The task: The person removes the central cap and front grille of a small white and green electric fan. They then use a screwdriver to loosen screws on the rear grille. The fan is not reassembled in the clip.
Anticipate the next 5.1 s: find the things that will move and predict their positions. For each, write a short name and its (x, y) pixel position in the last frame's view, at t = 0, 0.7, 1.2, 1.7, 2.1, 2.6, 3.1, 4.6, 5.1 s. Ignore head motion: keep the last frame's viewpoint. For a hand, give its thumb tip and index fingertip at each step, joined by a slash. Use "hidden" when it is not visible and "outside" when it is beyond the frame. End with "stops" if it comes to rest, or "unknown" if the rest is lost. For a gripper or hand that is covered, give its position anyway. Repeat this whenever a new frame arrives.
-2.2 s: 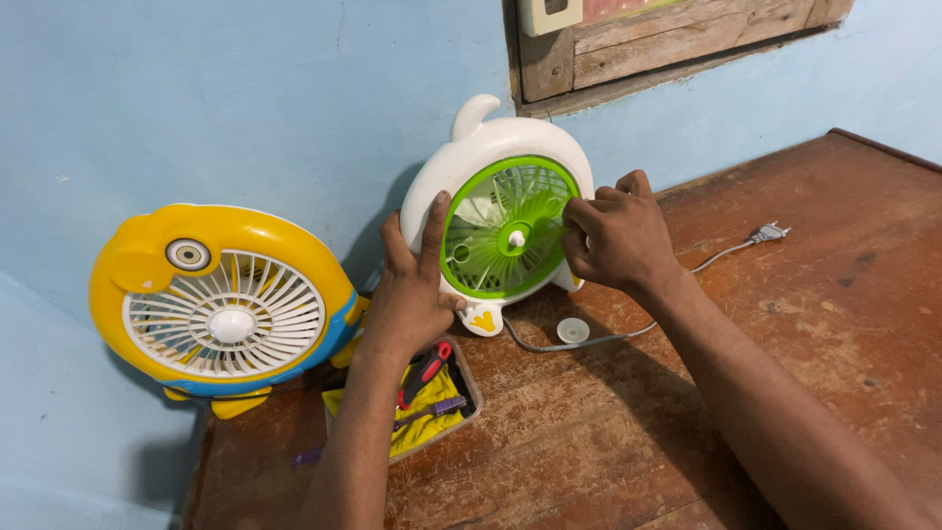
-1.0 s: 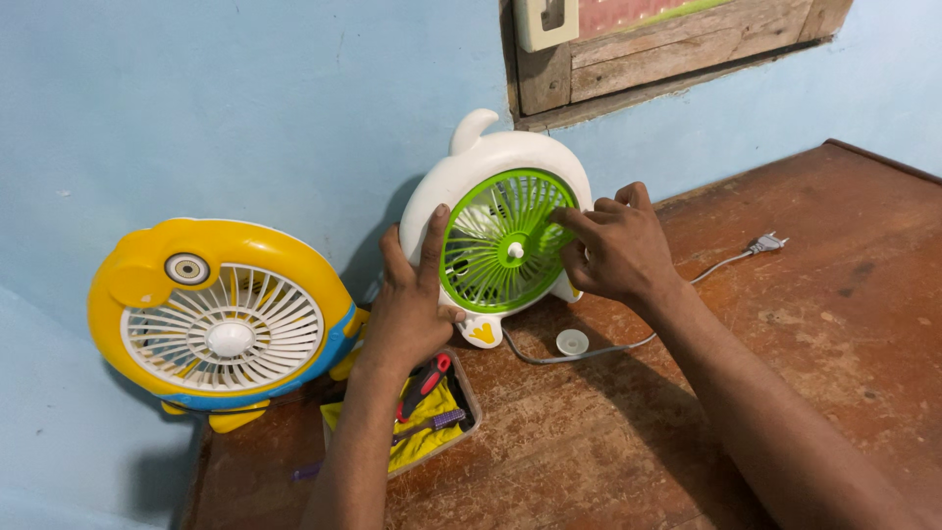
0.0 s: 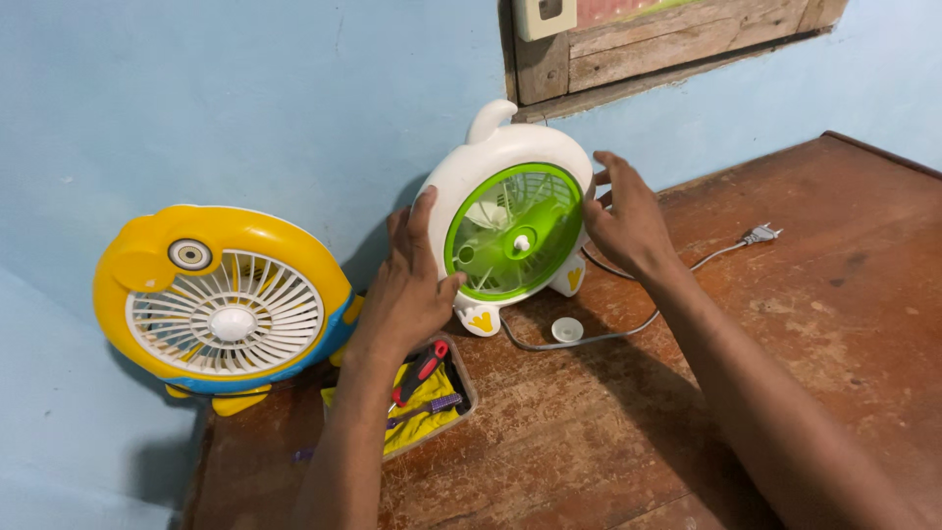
white and green electric fan: (508, 221) (519, 231) (524, 233) (513, 229) (510, 222) (498, 220) (504, 221) (561, 248) (512, 219)
small round white cap: (567, 330) (567, 330) (567, 330) (565, 332) (597, 292) (727, 214) (701, 236) hidden (696, 240)
left hand: (463, 278)/(427, 184) (463, 283)/(423, 213) (467, 292)/(432, 223) (462, 282)/(420, 209) (461, 280)/(419, 208) (450, 275)/(410, 201) (458, 277)/(419, 202) (461, 294)/(498, 298) (443, 294)/(470, 272)
right hand: (588, 195)/(603, 151) (626, 175)/(609, 196) (636, 173)/(601, 212) (566, 326)/(578, 307) (593, 292)/(588, 280) (714, 221)/(737, 181) (705, 242)/(713, 212) (660, 231)/(630, 179) (610, 205)/(598, 142)

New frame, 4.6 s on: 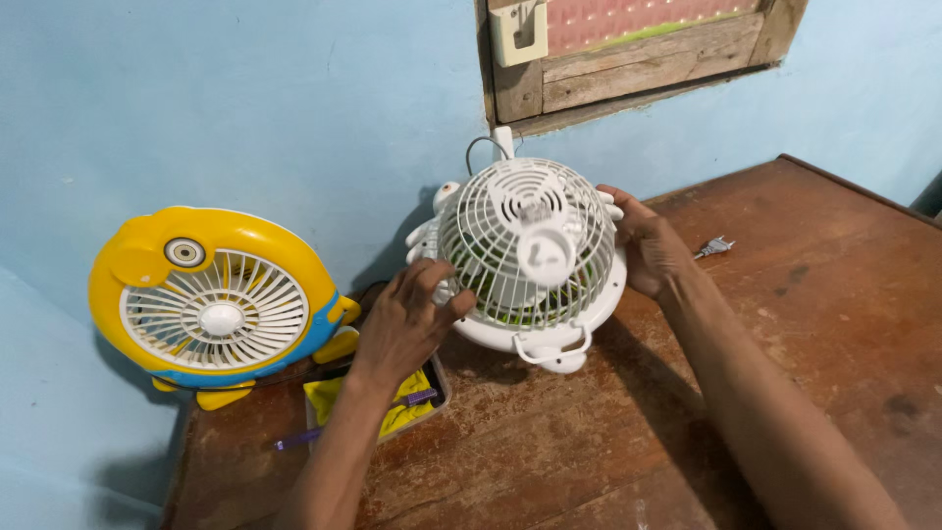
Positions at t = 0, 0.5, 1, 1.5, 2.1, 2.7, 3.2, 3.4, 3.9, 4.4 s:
white and green electric fan: (527, 253) (484, 226) (466, 219) (462, 227) (497, 215) (479, 221) (471, 224) stops
red and black screwdriver: (394, 368) (394, 368) (394, 368) (394, 368) (394, 368) (394, 368) (394, 368) (394, 368) (368, 401) (376, 388)
left hand: (434, 294)/(466, 297) (417, 294)/(441, 272) (429, 287)/(434, 264) (415, 308)/(404, 259) (497, 283)/(502, 226) (463, 299)/(455, 240) (439, 293)/(413, 229) (390, 280)/(361, 225) (297, 296)/(287, 264) (320, 300)/(309, 269)
right hand: (614, 239)/(591, 192) (573, 216)/(563, 158) (551, 200)/(535, 172) (556, 227)/(545, 200) (568, 240)/(554, 231) (564, 234)/(562, 200) (574, 229)/(580, 198) (589, 217)/(591, 191) (407, 376)/(383, 358) (424, 369)/(400, 345)

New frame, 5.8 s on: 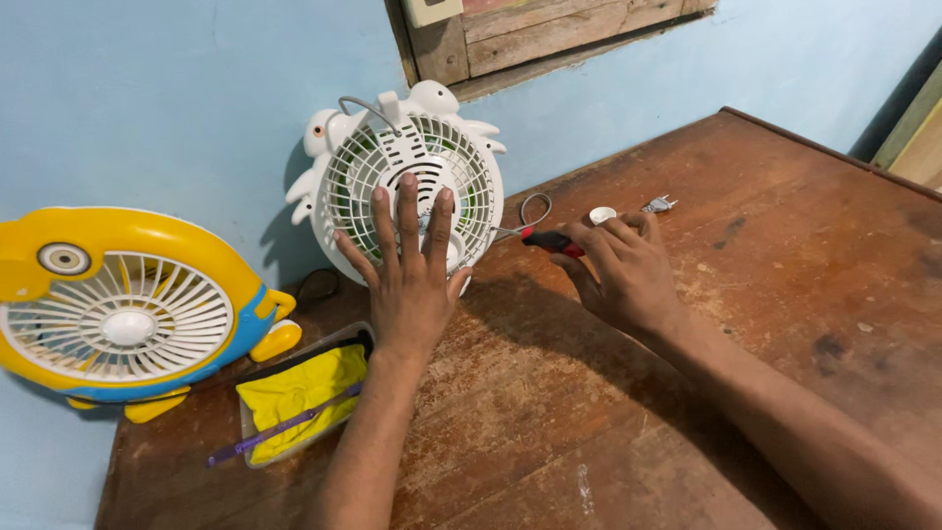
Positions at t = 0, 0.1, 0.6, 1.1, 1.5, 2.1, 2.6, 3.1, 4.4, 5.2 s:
red and black screwdriver: (542, 240) (539, 243) (534, 244) (523, 245) (514, 241) (517, 242) (519, 241) (523, 237) stops
right hand: (555, 262)/(565, 232) (553, 265)/(562, 234) (548, 270)/(560, 240) (530, 266)/(553, 238) (543, 254)/(530, 230) (533, 250)/(531, 220) (527, 251)/(532, 217) stops

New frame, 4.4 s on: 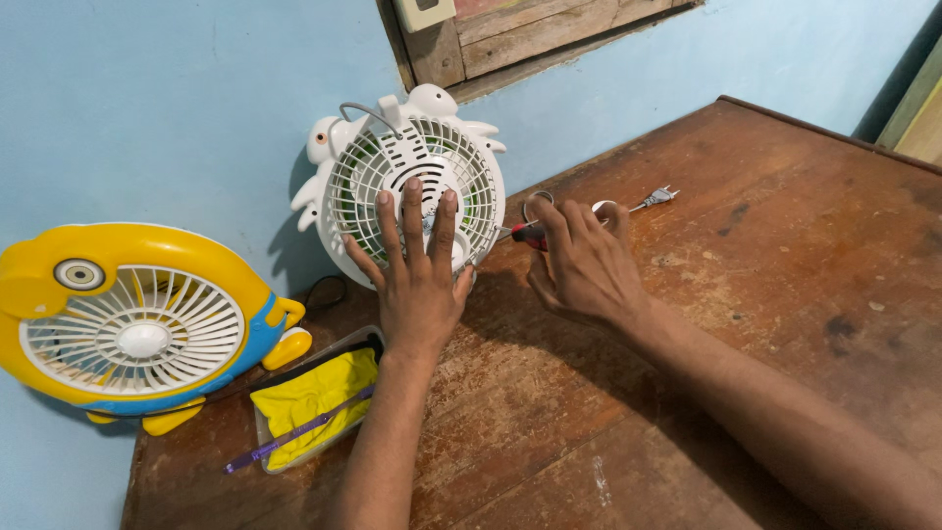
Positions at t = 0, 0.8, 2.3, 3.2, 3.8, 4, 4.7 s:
right hand: (536, 250)/(535, 206) (532, 247)/(529, 207) (537, 249)/(535, 201) (537, 242)/(532, 188) (519, 253)/(507, 207) (527, 241)/(539, 212) (529, 238)/(531, 188)

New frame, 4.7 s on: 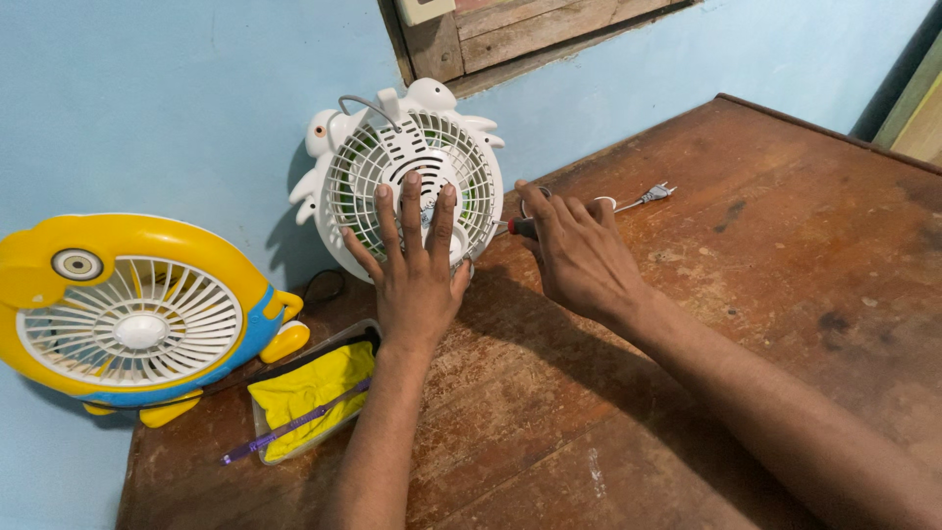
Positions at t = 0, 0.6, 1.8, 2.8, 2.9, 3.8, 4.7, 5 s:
red and black screwdriver: (523, 227) (521, 226) (522, 227) (521, 231) (524, 231) (511, 292) (476, 323) (459, 320)
left hand: (470, 270)/(451, 195) (471, 270)/(450, 196) (469, 268)/(449, 196) (468, 268)/(446, 196) (469, 268)/(447, 195) (426, 286)/(405, 216) (432, 308)/(396, 241) (409, 289)/(394, 242)
right hand: (526, 234)/(527, 184) (532, 236)/(524, 179) (525, 239)/(527, 201) (528, 245)/(531, 196) (519, 247)/(533, 198) (512, 315)/(519, 286) (480, 346)/(486, 317) (479, 349)/(463, 316)

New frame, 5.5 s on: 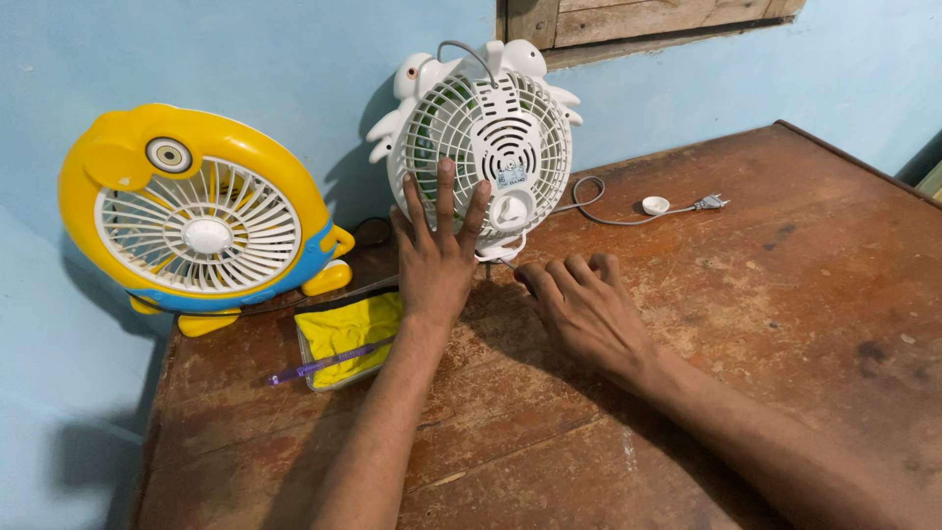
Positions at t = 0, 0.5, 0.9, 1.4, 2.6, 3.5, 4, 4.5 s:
right hand: (532, 296)/(530, 268) (531, 292)/(538, 262) (537, 295)/(531, 263) (531, 292)/(532, 242) (528, 291)/(532, 240) (527, 291)/(541, 230) (528, 294)/(538, 238) (536, 290)/(535, 238)

